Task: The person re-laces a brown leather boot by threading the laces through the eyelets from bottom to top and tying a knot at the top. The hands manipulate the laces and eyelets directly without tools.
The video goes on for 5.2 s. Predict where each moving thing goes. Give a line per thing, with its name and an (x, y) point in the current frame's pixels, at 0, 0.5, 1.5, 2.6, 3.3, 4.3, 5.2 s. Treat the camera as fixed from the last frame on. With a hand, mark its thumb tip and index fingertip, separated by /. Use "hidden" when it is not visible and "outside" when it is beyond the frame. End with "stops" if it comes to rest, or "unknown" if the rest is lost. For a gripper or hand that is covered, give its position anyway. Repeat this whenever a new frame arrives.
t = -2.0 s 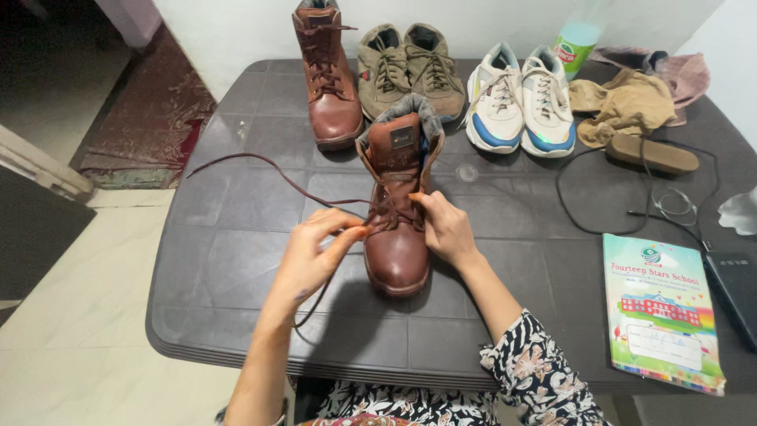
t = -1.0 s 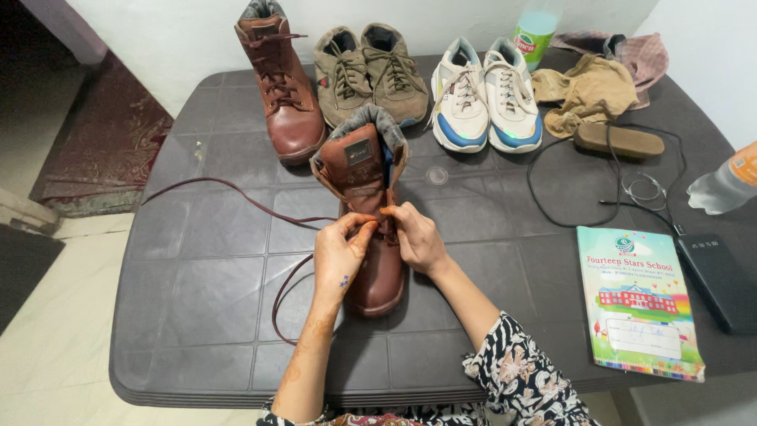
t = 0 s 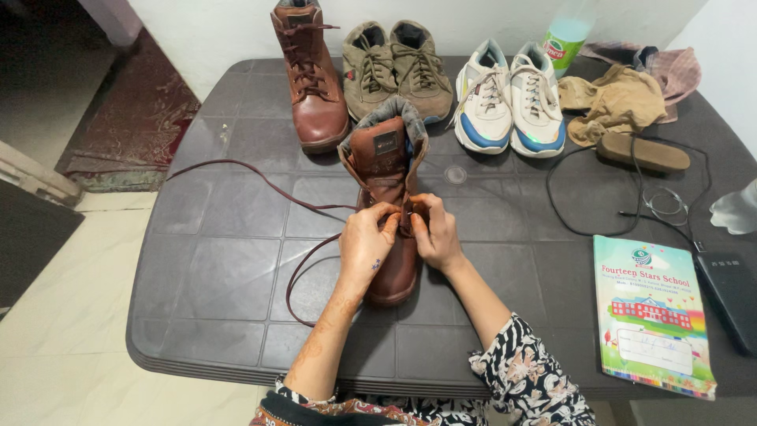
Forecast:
dark brown bootlace: (395, 215) (398, 219) (376, 224) (383, 224) stops
left hand: (398, 213)/(397, 208) (397, 216)/(396, 208) (330, 214)/(331, 209) (344, 218)/(346, 205) (344, 220)/(343, 206) (354, 227)/(349, 205) (369, 231)/(363, 216)
right hand: (417, 214)/(416, 198) (416, 215)/(419, 211) (441, 204)/(438, 202) (462, 188)/(447, 193) (444, 198)/(428, 203) (427, 201)/(420, 219) (445, 192)/(434, 199)

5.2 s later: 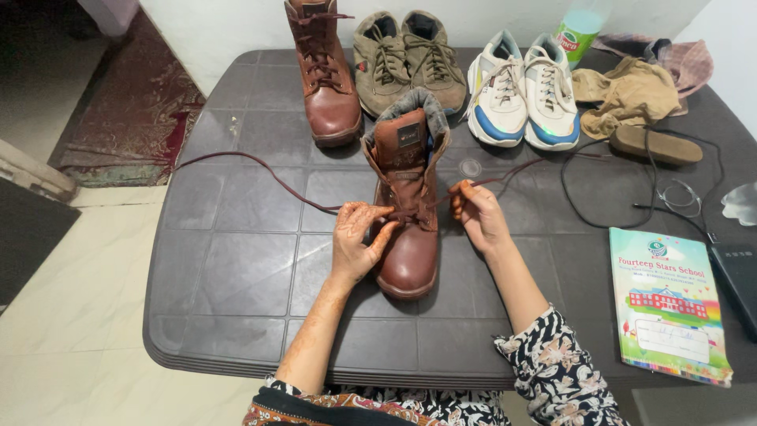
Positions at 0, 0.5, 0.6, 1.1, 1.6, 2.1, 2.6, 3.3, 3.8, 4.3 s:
left hand: (394, 224)/(389, 209) (398, 224)/(396, 218) (400, 225)/(399, 221) (386, 217)/(386, 213) (379, 214)/(379, 201) (356, 214)/(361, 202) (229, 203)/(223, 201) (92, 297)/(78, 283) (53, 328)/(42, 324) (115, 210)/(108, 194)
right hand: (466, 184)/(455, 191) (473, 182)/(462, 189) (479, 179)/(466, 186) (502, 172)/(488, 179) (461, 187)/(441, 202) (462, 189)/(449, 204) (574, 168)/(548, 172) (744, 234)/(726, 211) outside (657, 181)/(638, 174)

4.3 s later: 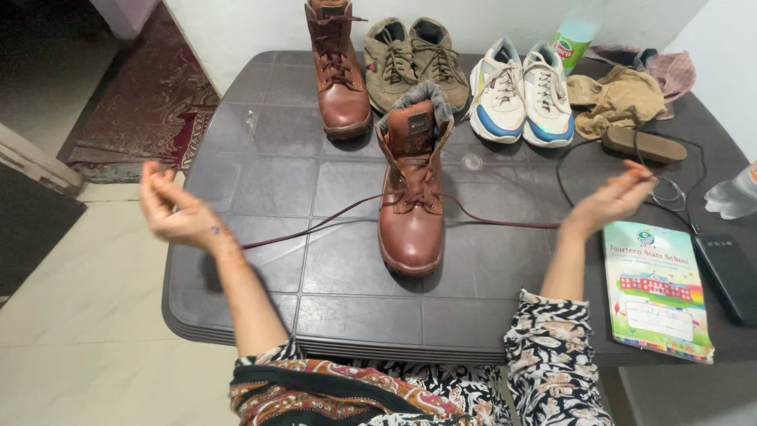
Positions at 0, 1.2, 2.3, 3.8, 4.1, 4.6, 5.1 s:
left hand: (157, 180)/(151, 165) (410, 187)/(391, 180) (410, 186)/(392, 180) (385, 190)/(382, 170) (385, 179)/(384, 172) (383, 178)/(380, 159) (391, 181)/(388, 165)
right hand: (643, 170)/(627, 166) (430, 191)/(433, 175) (424, 188)/(417, 172) (449, 236)/(449, 213) (476, 217)/(480, 208) (484, 209)/(486, 202) (495, 191)/(497, 183)

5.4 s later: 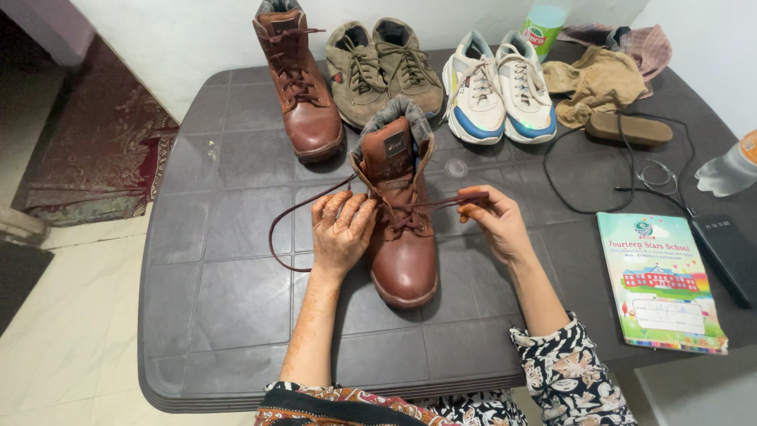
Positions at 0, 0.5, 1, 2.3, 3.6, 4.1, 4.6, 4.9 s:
left hand: (374, 210)/(372, 199) (346, 199)/(341, 184) (340, 193)/(336, 184) (360, 208)/(353, 190) (368, 205)/(370, 215) (364, 204)/(358, 211) (301, 200)/(293, 204) (289, 191)/(281, 198)
right hand: (468, 209)/(463, 192) (462, 212)/(460, 191) (455, 214)/(452, 194) (435, 228)/(426, 212) (416, 246)/(413, 217) (420, 243)/(421, 213) (421, 244)/(422, 216) (427, 242)/(441, 198)

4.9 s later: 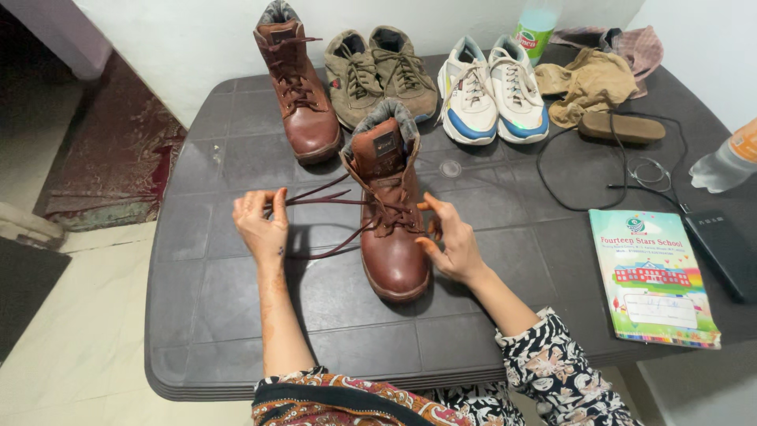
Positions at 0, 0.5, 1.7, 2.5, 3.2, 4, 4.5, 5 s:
left hand: (285, 191)/(278, 198) (374, 227)/(369, 224) (61, 333)/(79, 313) (79, 335)/(58, 329) (178, 235)/(176, 232) (393, 204)/(392, 195) (393, 197)/(393, 196) (397, 204)/(395, 197)
right hand: (415, 237)/(428, 195) (435, 241)/(428, 211) (442, 223)/(427, 209) (445, 217)/(434, 204) (440, 217)/(434, 194) (434, 217)/(427, 193) (425, 223)/(417, 196) (424, 224)/(418, 198)

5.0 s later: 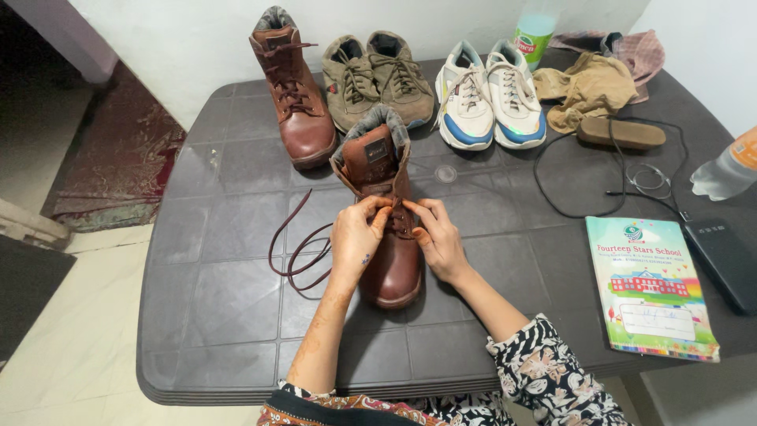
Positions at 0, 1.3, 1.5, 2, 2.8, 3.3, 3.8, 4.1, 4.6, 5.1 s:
left hand: (389, 208)/(387, 201) (393, 206)/(391, 198) (394, 205)/(395, 198) (392, 206)/(393, 198) (391, 209)/(392, 197) (355, 217)/(363, 206) (333, 219)/(342, 206) (344, 226)/(352, 208) (359, 228)/(360, 216) (376, 218)/(370, 213)
right hand: (414, 229)/(410, 202) (412, 225)/(413, 201) (412, 217)/(413, 203) (408, 207)/(411, 206) (424, 196)/(426, 195) (510, 177)/(510, 178) (584, 186)/(582, 186) (636, 211)/(631, 213) (608, 196)/(628, 198) (411, 210)/(417, 196)

